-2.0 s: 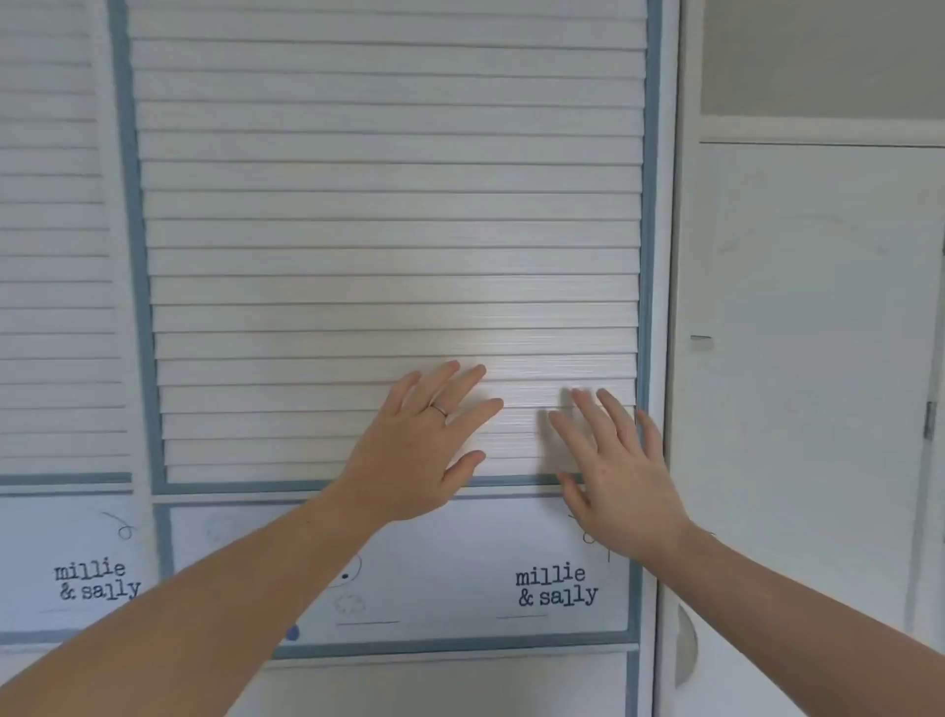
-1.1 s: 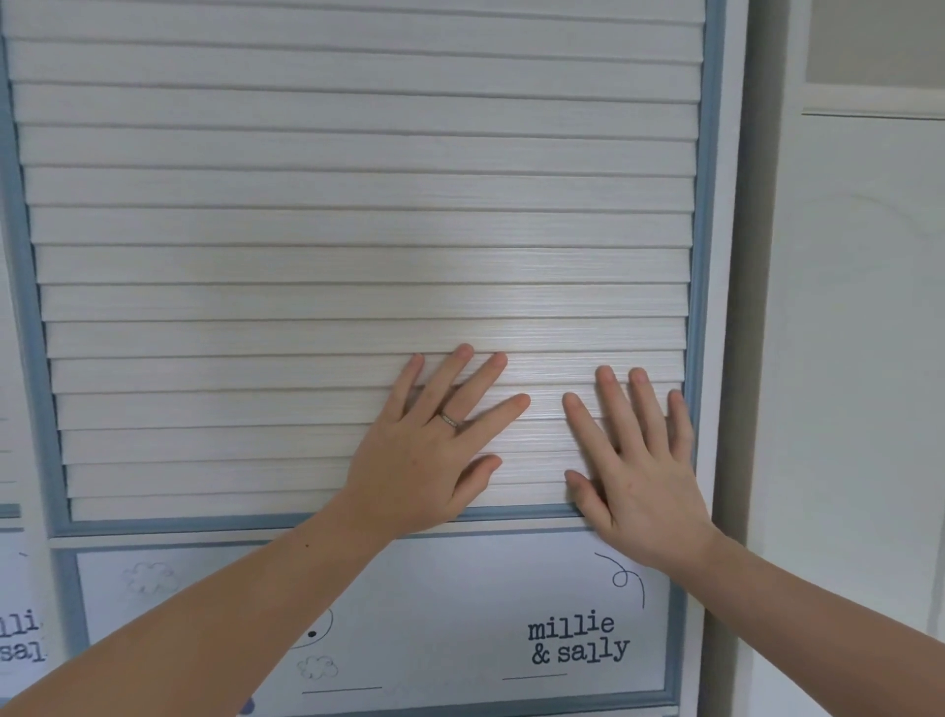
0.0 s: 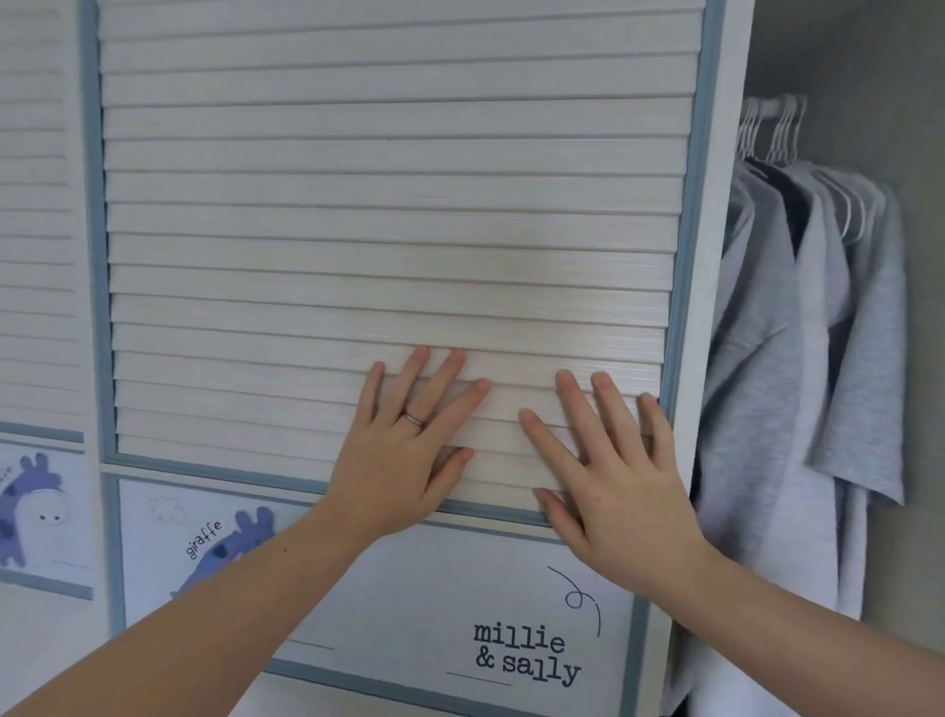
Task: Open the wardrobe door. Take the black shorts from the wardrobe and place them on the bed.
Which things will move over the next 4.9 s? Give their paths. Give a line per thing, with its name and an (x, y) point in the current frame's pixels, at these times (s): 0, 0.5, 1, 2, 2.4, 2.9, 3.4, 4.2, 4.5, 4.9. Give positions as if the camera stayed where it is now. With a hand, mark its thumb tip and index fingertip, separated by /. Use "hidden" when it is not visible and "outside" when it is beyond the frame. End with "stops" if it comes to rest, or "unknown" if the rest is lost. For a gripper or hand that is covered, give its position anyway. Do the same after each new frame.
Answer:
white louvered sliding wardrobe door: (376, 340) (267, 334) (177, 326) (91, 322) (95, 299) (95, 299) (95, 299) hidden hidden hidden
black shorts on a wire hanger: hidden (568, 407) (568, 407) (568, 407) (568, 407) (568, 407) (568, 407) (617, 365) (615, 369) (599, 365)
left hand: (464, 437)/(472, 376) (361, 432)/(359, 371) (266, 425)/(248, 365) (166, 416)/(137, 366) (159, 392)/(140, 345) (481, 288)/(474, 226) (638, 266)/(614, 243) (639, 252)/(620, 242) (630, 248)/(611, 234) (612, 235)/(598, 213)
right hand: (550, 479)/(538, 406) (444, 471)/(421, 401) (343, 459)/(320, 396) (239, 446)/(218, 386) (234, 428)/(199, 370) (587, 273)/(572, 209) (718, 183)/(707, 154) (692, 173)/(682, 176) (670, 151)/(667, 162) (652, 134)/(652, 147)

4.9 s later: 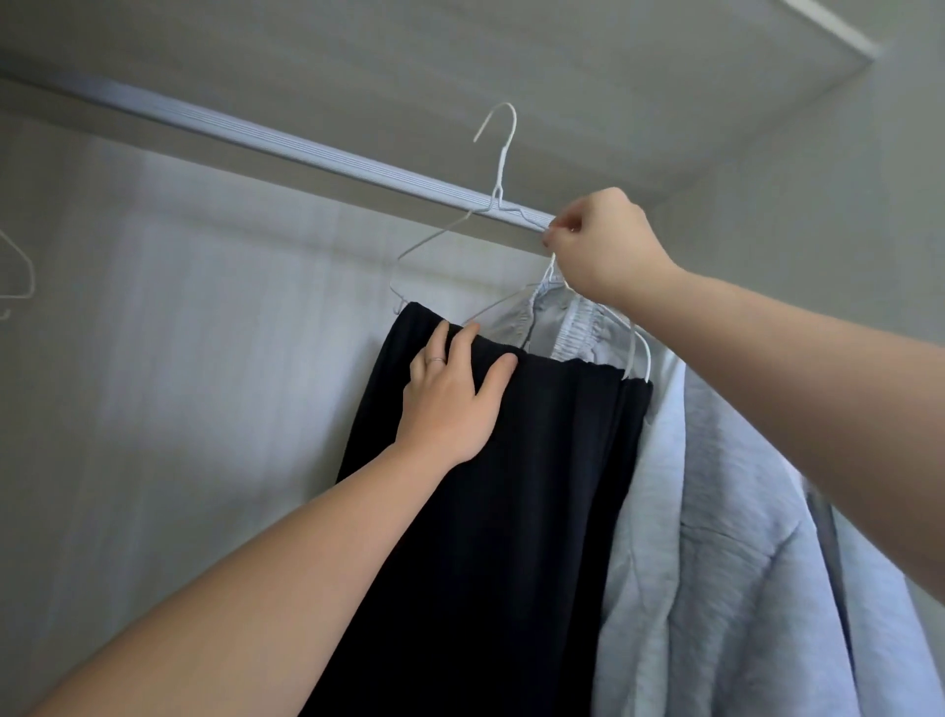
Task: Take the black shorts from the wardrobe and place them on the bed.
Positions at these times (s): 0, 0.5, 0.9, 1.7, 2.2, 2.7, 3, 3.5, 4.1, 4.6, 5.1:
black shorts on a wire hanger: (472, 547) outside hidden hidden hidden hidden hidden hidden hidden hidden hidden
left hand: (505, 353)/(478, 320) (570, 407)/(537, 354) outside unknown
right hand: (568, 227)/(559, 245) (844, 428)/(825, 460) unknown

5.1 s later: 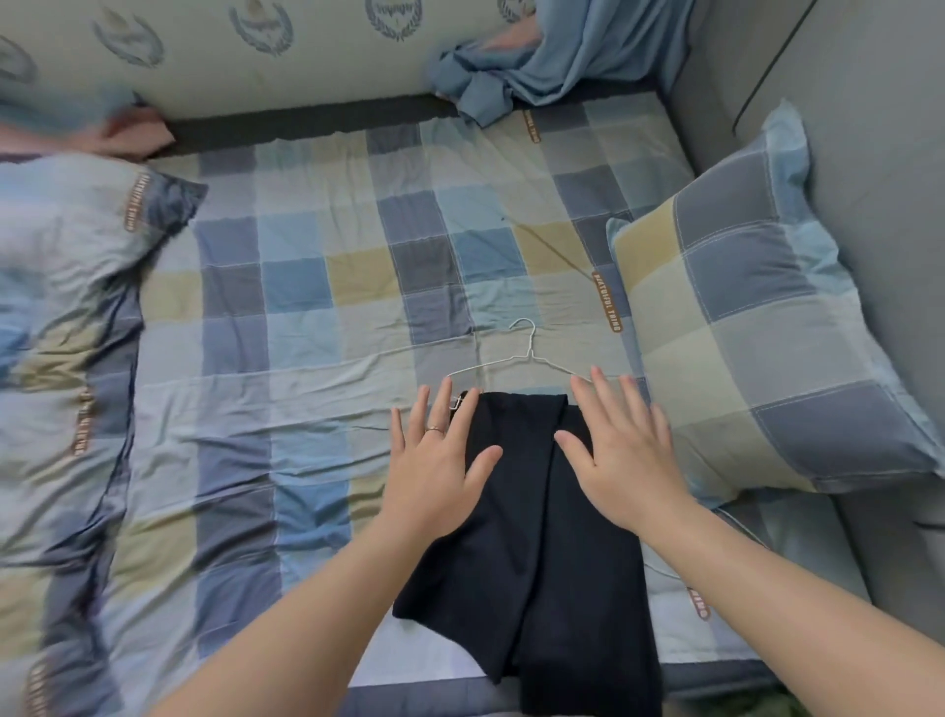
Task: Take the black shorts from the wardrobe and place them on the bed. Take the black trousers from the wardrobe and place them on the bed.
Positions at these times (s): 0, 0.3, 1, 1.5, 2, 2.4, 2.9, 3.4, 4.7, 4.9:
left hand: (493, 440)/(471, 384) (357, 557)/(320, 463) outside unknown
right hand: (563, 427)/(578, 373) (410, 574)/(431, 467) outside unknown

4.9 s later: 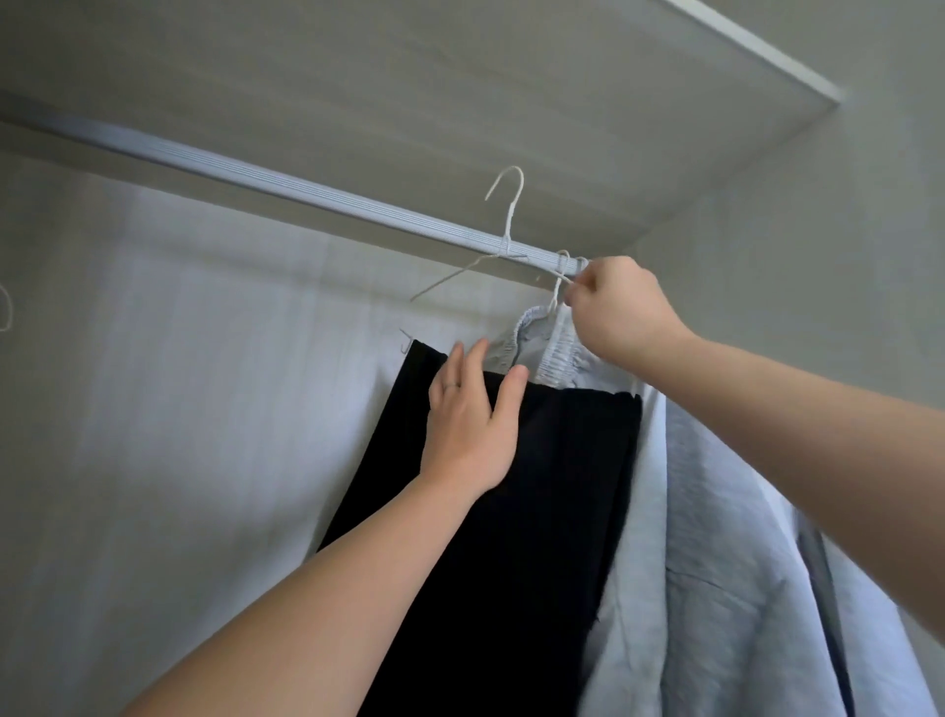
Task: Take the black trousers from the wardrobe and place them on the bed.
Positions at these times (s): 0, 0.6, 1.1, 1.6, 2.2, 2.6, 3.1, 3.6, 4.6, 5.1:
black trousers on a wire hanger: (495, 562) outside hidden hidden hidden hidden hidden hidden hidden hidden
left hand: (516, 366)/(484, 334) (910, 395)/(823, 330) unknown
right hand: (587, 287)/(586, 310) outside unknown

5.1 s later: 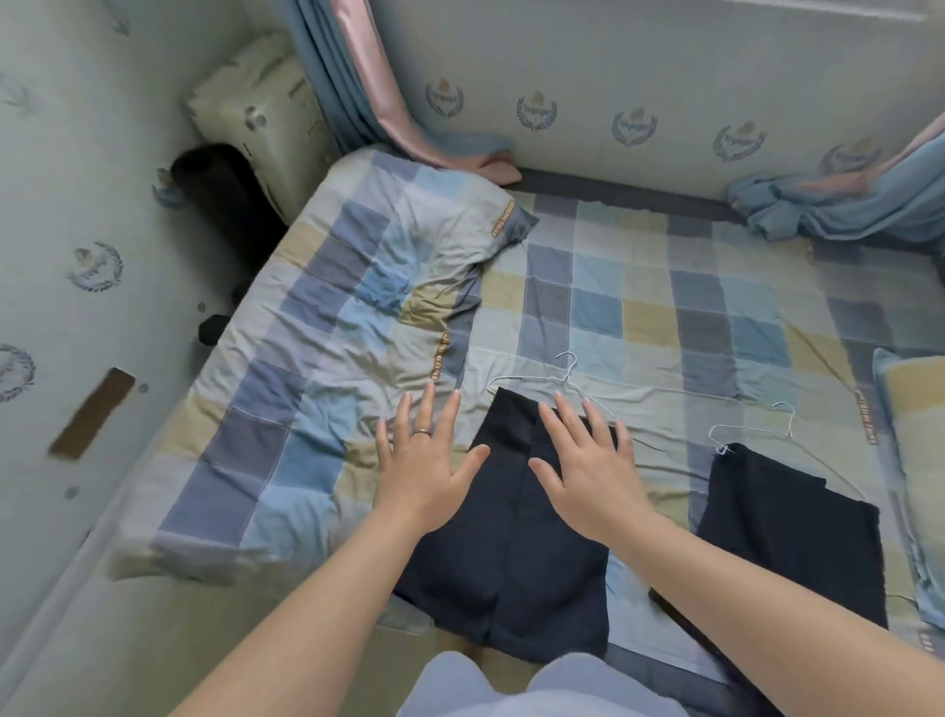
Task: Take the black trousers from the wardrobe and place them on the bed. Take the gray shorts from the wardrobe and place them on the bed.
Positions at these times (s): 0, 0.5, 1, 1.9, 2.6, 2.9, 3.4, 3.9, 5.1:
left hand: (483, 440)/(453, 387) (436, 567)/(360, 516) outside unknown
right hand: (535, 452)/(544, 399) (495, 537)/(468, 459) outside unknown

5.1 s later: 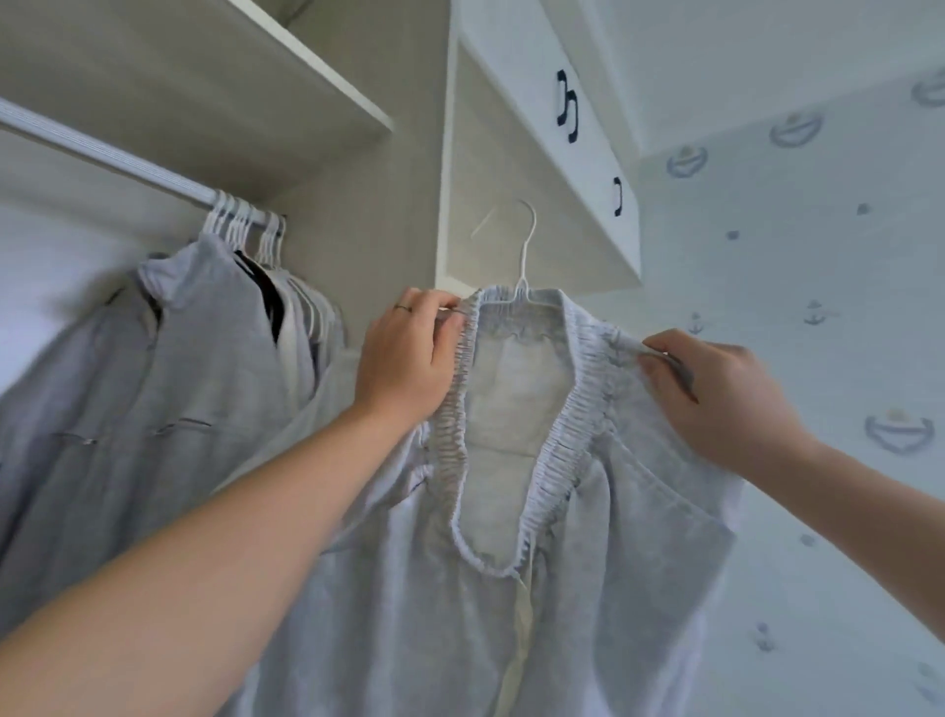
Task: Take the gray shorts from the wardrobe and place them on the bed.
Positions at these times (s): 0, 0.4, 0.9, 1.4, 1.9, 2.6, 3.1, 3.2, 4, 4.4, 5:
gray drawstring shorts on a wire hanger: (495, 577) outside hidden hidden hidden hidden hidden hidden hidden hidden hidden
left hand: (453, 316)/(451, 311) (882, 416)/(869, 411) outside unknown
right hand: (647, 360)/(642, 357) outside unknown

